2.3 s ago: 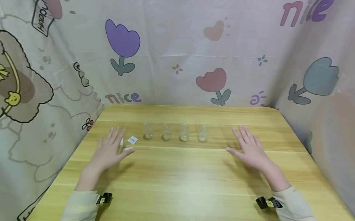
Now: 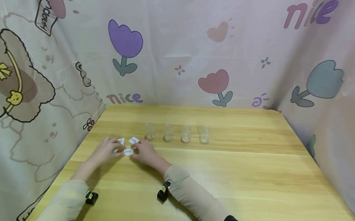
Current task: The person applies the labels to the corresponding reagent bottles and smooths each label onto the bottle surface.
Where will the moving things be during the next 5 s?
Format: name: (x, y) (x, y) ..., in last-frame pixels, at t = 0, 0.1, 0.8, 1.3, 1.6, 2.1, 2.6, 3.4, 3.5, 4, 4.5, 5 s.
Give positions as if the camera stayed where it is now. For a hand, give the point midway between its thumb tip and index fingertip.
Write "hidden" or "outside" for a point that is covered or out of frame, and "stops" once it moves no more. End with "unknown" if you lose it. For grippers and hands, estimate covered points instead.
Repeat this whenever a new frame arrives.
white printed label: (128, 152) (128, 152) (128, 153) (128, 153) (129, 153) (131, 150) (138, 147) (154, 138) (157, 137) (172, 135) (183, 136) (185, 135)
left hand: (120, 153) (120, 154) (121, 154) (121, 155) (122, 154) (124, 150) (130, 148) (147, 139) (150, 138) (166, 135) (177, 141) (179, 139)
right hand: (126, 153) (125, 154) (126, 154) (127, 155) (128, 153) (130, 150) (136, 148) (154, 141) (157, 140) (172, 138) (184, 140) (186, 139)

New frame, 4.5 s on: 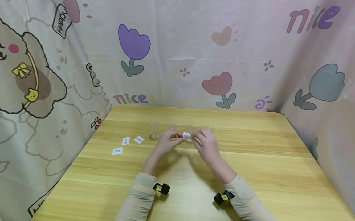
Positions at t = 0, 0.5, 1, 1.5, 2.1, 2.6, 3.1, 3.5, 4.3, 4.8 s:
left hand: (181, 140) (183, 138) (189, 139) (189, 139) (188, 139) (188, 139) (188, 139) (186, 138) (179, 136) (174, 137)

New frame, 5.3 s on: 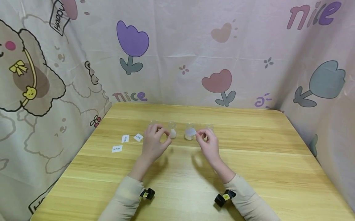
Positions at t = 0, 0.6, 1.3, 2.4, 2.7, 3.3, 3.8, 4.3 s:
white printed label: (191, 132) (191, 131) (189, 131) (180, 131) (175, 133) (169, 131) (166, 128) (166, 128)
white label backing paper: (173, 133) (155, 135) (129, 140) (112, 157) stops
left hand: (165, 137) (146, 140) (119, 145) (99, 160) (99, 156) (123, 131) (150, 125) (161, 126)
right hand: (193, 136) (193, 135) (192, 134) (181, 135) (177, 135) (170, 133) (166, 130) (166, 130)

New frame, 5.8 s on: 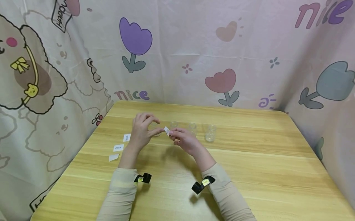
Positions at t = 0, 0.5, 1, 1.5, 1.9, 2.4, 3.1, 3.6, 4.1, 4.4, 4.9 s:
white printed label: (168, 131) (169, 127) (165, 127) (161, 131) (157, 135) (154, 137) (152, 135) (153, 132) stops
left hand: (157, 128) (156, 128) (157, 131) (152, 135) (149, 138) (146, 138) (145, 135) (146, 133) (146, 132) stops
right hand: (165, 134) (170, 130) (166, 130) (161, 132) (157, 136) (154, 137) (153, 135) (155, 135) (156, 135) (156, 134) (155, 132)

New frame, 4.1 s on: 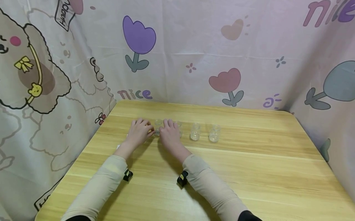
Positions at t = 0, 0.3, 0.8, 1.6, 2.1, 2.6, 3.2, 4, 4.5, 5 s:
left hand: (150, 132) (150, 131) (150, 130) (150, 128) (151, 128) (150, 129) (150, 126) (137, 124) (123, 126) (107, 135)
right hand: (159, 135) (159, 134) (159, 132) (159, 131) (159, 131) (159, 130) (159, 130) (163, 125) (164, 129) (148, 137)

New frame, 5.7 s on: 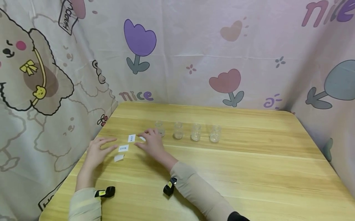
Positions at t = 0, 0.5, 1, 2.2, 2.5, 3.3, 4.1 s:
white printed label: (123, 149) (123, 149) (123, 148) (124, 149) (124, 149) (134, 145) (159, 141)
left hand: (110, 144) (114, 147) (115, 148) (115, 151) (115, 151) (125, 146) (151, 141)
right hand: (131, 141) (125, 146) (122, 149) (122, 150) (122, 150) (133, 146) (159, 143)

